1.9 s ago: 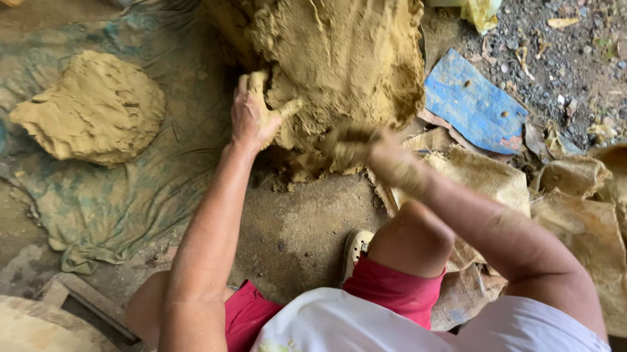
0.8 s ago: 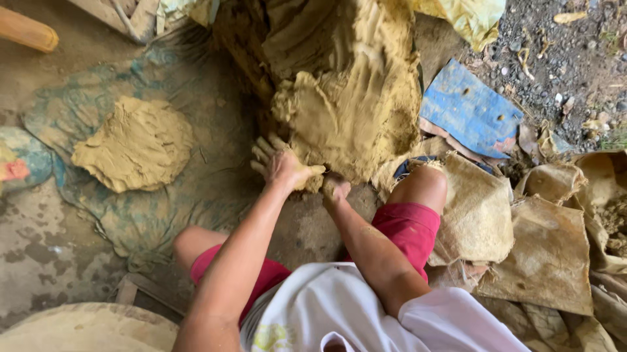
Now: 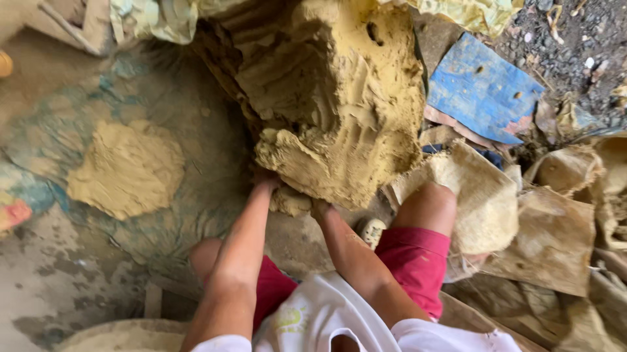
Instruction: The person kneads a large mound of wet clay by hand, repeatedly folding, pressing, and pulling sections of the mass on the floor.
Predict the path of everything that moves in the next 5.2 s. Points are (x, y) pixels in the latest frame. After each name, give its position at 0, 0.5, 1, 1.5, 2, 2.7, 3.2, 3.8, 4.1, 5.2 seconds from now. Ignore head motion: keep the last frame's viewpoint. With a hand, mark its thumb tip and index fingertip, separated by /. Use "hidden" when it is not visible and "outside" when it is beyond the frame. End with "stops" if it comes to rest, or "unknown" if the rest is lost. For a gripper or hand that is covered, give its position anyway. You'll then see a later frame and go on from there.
lump of wet ochre clay: (291, 202) (293, 218) (291, 215) (291, 188) (278, 201) (269, 214) (256, 321) (327, 194) (331, 200) (319, 164)
left hand: (305, 177)/(273, 165) (301, 174)/(272, 167) (298, 167)/(272, 164) (288, 158)/(268, 157) (272, 197)/(250, 192) (264, 213)/(236, 210) outside (304, 203)/(255, 190) (311, 219)/(267, 192) (283, 177)/(244, 168)
right hand: (298, 173)/(294, 172) (289, 158)/(283, 158) (287, 179)/(290, 178) (308, 169)/(323, 172) (295, 175)/(314, 166) (288, 186)/(306, 179) (363, 271)/(346, 227) (512, 132)/(501, 126) (451, 188)/(454, 183) (464, 276)/(470, 278)

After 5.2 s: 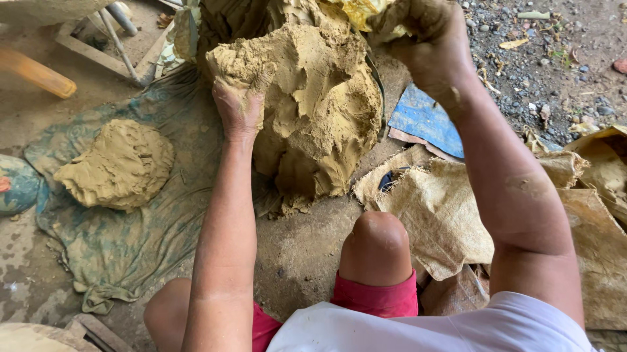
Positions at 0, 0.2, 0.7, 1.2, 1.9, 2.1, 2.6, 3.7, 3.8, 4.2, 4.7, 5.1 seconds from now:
lump of wet ochre clay: (286, 70) (284, 69) (285, 72) (277, 69) (279, 77) (286, 103) (278, 49) (271, 72) (268, 73) (267, 63) (290, 83) (299, 70)
left hand: (260, 82)/(230, 59) (262, 78)/(227, 58) (271, 76)/(241, 65) (299, 120)/(259, 67) (297, 118)/(248, 67) (297, 144)/(262, 95) (268, 57)/(237, 28) (301, 133)/(230, 109) (292, 128)/(227, 108) (265, 96)/(234, 84) (233, 81)/(203, 70) (295, 108)/(288, 86)
right hand: (378, 37)/(380, 29) (398, 73)/(392, 57) (485, 146)/(509, 140) (294, 109)/(280, 16) (301, 91)/(290, 28) (305, 133)/(298, 62) (310, 42)/(295, 4) (298, 49)/(286, 7) (297, 51)/(286, 7) (304, 45)/(294, 4) (321, 123)/(360, 95) (356, 103)/(373, 101)

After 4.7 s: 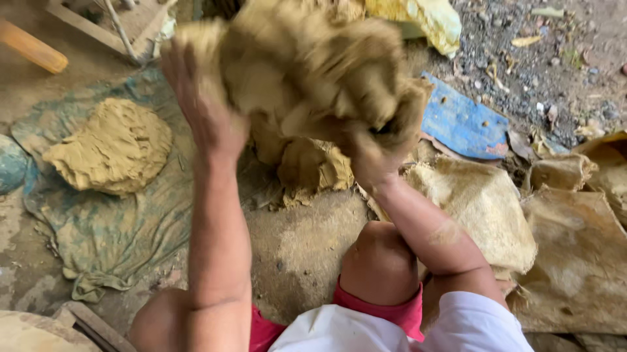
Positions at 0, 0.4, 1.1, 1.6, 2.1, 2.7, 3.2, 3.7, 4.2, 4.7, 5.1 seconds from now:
lump of wet ochre clay: (304, 68) (312, 55) (311, 48) (310, 71) (298, 21) (312, 66) outside (308, 78) outside (318, 61) (293, 5)
left hand: (243, 64)/(214, 50) (306, 96)/(300, 72) (301, 60)/(266, 25) (302, 97)/(261, 21) (292, 39)/(262, 7) (301, 104)/(272, 25) outside (273, 96)/(291, 36) (259, 9)/outside (292, 81)/(297, 29) (263, 21)/outside
right hand: (334, 112)/(378, 85) (368, 93)/(384, 91) (333, 44)/(355, 13) (336, 112)/(369, 40) (341, 34)/outside (339, 92)/(349, 37) outside (315, 111)/(323, 40) outside (322, 89)/(330, 39) (327, 6)/outside

